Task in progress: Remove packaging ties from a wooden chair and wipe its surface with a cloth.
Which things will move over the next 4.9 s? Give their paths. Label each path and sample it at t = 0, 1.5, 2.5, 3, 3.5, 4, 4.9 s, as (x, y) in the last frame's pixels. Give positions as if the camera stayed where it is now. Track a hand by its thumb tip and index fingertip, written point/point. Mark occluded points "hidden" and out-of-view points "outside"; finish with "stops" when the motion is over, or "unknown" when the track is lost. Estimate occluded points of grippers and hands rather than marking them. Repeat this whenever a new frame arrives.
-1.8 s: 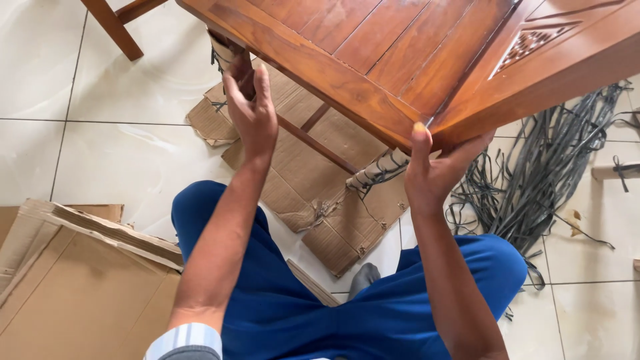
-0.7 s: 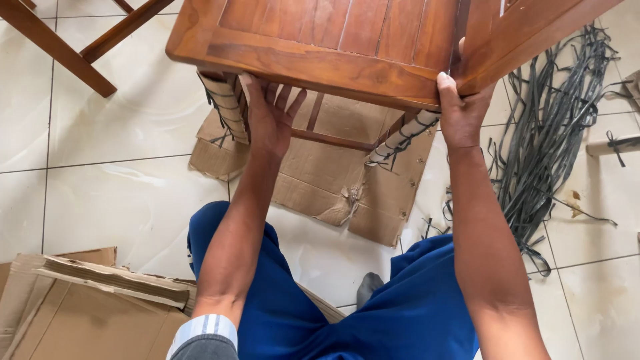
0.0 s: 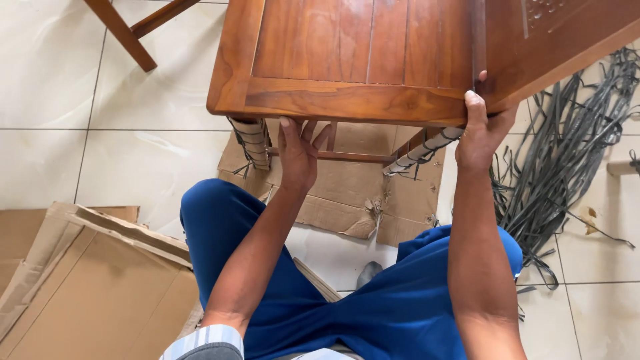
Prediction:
wooden chair: (370, 65) (356, 61) stops
dark purple cloth: hidden (247, 225) (247, 225) (254, 225) (272, 199) stops
folded cardboard strip: (132, 233) (132, 233) (132, 233) (132, 233) (132, 233) (132, 233) (193, 203)
left hand: (285, 122)/(297, 110) (346, 221)/(346, 223) (257, 234)/(253, 235) (233, 241)/(230, 238) (265, 209)/(266, 199) (223, 234)/(220, 229) (203, 234)/(199, 224)
right hand: (473, 98)/(498, 74) (351, 211)/(348, 207) (255, 230)/(252, 225) (262, 231)/(260, 225) (282, 218)/(280, 208) (260, 235)/(259, 227) (261, 223)/(259, 218)

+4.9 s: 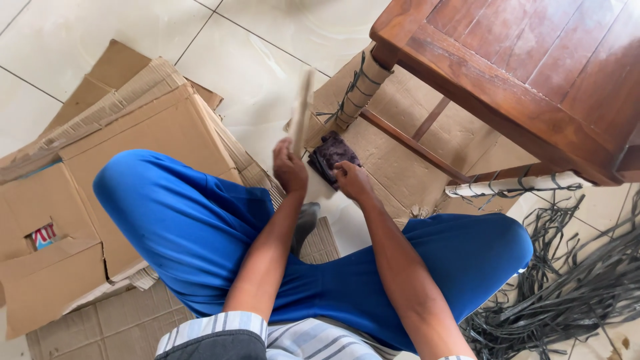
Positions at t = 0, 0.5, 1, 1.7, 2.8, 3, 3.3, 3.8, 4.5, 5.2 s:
folded cardboard strip: (301, 120) (354, 144) (385, 163) (427, 159) (438, 149) (437, 149) (439, 152) (440, 147) stops
dark tie strip: hidden hidden hidden hidden hidden hidden hidden hidden (509, 265) (459, 198)
left hand: (289, 152)/(291, 140) (373, 185)/(374, 176) (394, 202)/(418, 185) (411, 152)/(413, 146) (430, 148)/(436, 139) (423, 151)/(432, 140) (427, 161)/(450, 139) (438, 210)/(451, 211) (427, 213)/(434, 213) (445, 205)/(439, 210)
right hand: (336, 174)/(335, 168) (371, 164)/(370, 160) (418, 184)/(419, 181) (461, 192)/(465, 185) (465, 173)/(477, 160) (468, 177)/(478, 160) (466, 200)/(481, 182) (472, 247)/(477, 245) (492, 262)/(497, 263) (444, 219)/(440, 213)

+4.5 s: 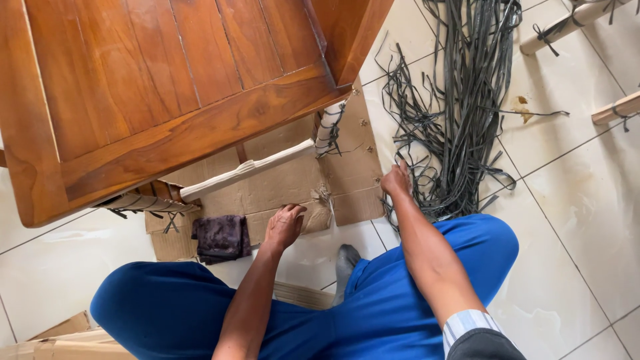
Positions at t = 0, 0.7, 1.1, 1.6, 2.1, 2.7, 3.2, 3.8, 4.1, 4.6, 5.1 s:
dark tie strip: (399, 160) (301, 186) (300, 190) (312, 195) (310, 198) (303, 194) (307, 199) (314, 162) (316, 166) (316, 160) (316, 154)
left hand: (300, 218)/(305, 211) (299, 203)/(304, 206) (299, 210)/(301, 212) (301, 210)/(303, 202) (295, 159)/(296, 146) (303, 153)/(297, 152) (301, 149)/(299, 143) (301, 150)/(304, 140) (305, 152)/(311, 143) (311, 156)/(310, 150) (299, 158)/(294, 148)
right hand: (388, 174)/(393, 167) (310, 214)/(304, 212) (308, 212)/(308, 215) (315, 184)/(309, 186) (309, 169)/(305, 168) (309, 149)/(311, 163) (307, 150)/(315, 167) (315, 159)/(310, 163) (315, 140)/(312, 146) (318, 135)/(313, 134) (329, 164)/(323, 162)

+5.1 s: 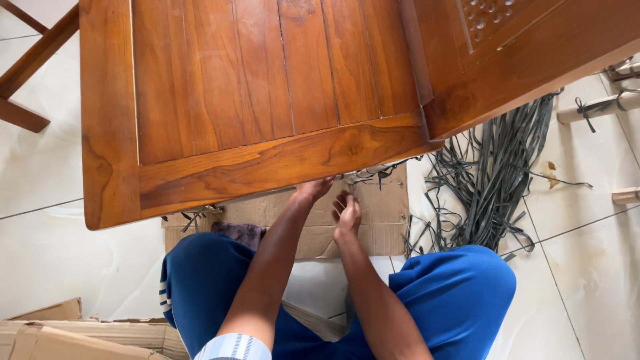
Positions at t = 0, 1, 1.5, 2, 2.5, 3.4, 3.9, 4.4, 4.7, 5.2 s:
dark tie strip: (338, 180) (342, 185) (335, 197) (337, 183) stops
left hand: (319, 179)/(315, 168) (320, 178)/(316, 168) (337, 175)/(331, 174) (325, 179)/(334, 178) (320, 177)/(338, 172) (322, 180)/(334, 172) (326, 181)/(328, 174) (343, 182)/(335, 172) (320, 180)/(322, 171) (317, 177)/(313, 167)
right hand: (352, 195)/(345, 191) (349, 185)/(346, 184) (351, 193)/(348, 182) (337, 188)/(336, 182) (352, 185)/(358, 186) (344, 187)/(343, 182) (345, 187)/(340, 187) (349, 178)/(346, 184) (350, 182)/(348, 186) (346, 192)/(343, 194)

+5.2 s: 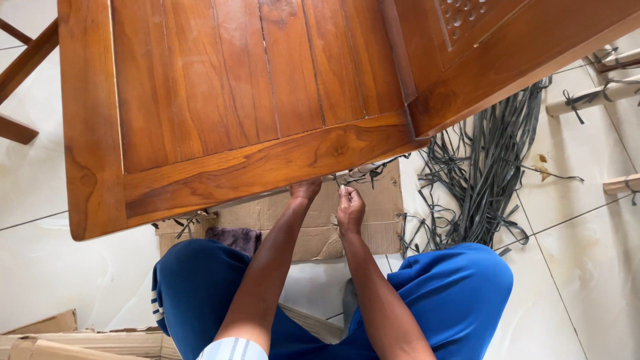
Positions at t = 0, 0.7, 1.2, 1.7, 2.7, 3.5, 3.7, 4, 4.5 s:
dark tie strip: (337, 182) (334, 179) (338, 180) (340, 182) (339, 182) (336, 188) (334, 188) (334, 185) (316, 165)
left hand: (315, 174)/(310, 164) (315, 174)/(317, 163) (321, 180)/(330, 168) (326, 182)/(340, 173) (326, 179)/(335, 167) (320, 172)/(317, 169) (322, 171)/(318, 171) (327, 171)/(320, 175) (330, 180)/(323, 157)
right hand: (343, 188)/(340, 190) (339, 178)/(335, 173) (344, 176)/(343, 175) (347, 178)/(346, 178) (344, 178)/(344, 174) (334, 193)/(334, 197) (333, 198)/(332, 202) (333, 200)/(332, 206) (344, 214)/(346, 216)

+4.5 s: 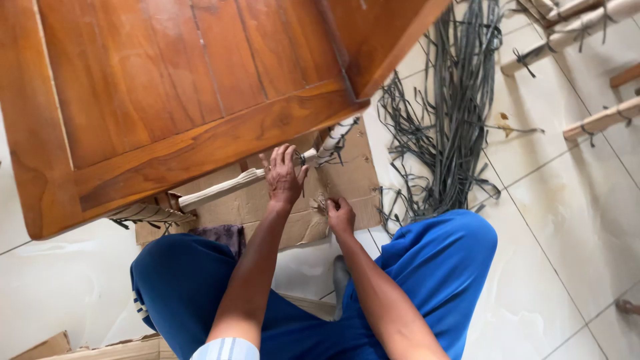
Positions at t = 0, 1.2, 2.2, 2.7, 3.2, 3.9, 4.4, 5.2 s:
dark tie strip: hidden (365, 179) (280, 214) (268, 200) (248, 200) (246, 178) (244, 177) (247, 169)
left hand: (307, 170)/(296, 148) (311, 220)/(314, 211) (256, 187)/(255, 184) (237, 166)/(237, 165) (238, 165)/(237, 172) (242, 165)/(240, 165) (245, 166)/(245, 162) (250, 173)/(248, 166)
right hand: (326, 201)/(329, 203) (376, 189)/(373, 185) (282, 220)/(284, 214) (268, 198)/(272, 198) (251, 174)/(254, 172) (249, 183)/(247, 188) (249, 183)/(245, 180) (246, 166)/(242, 164)

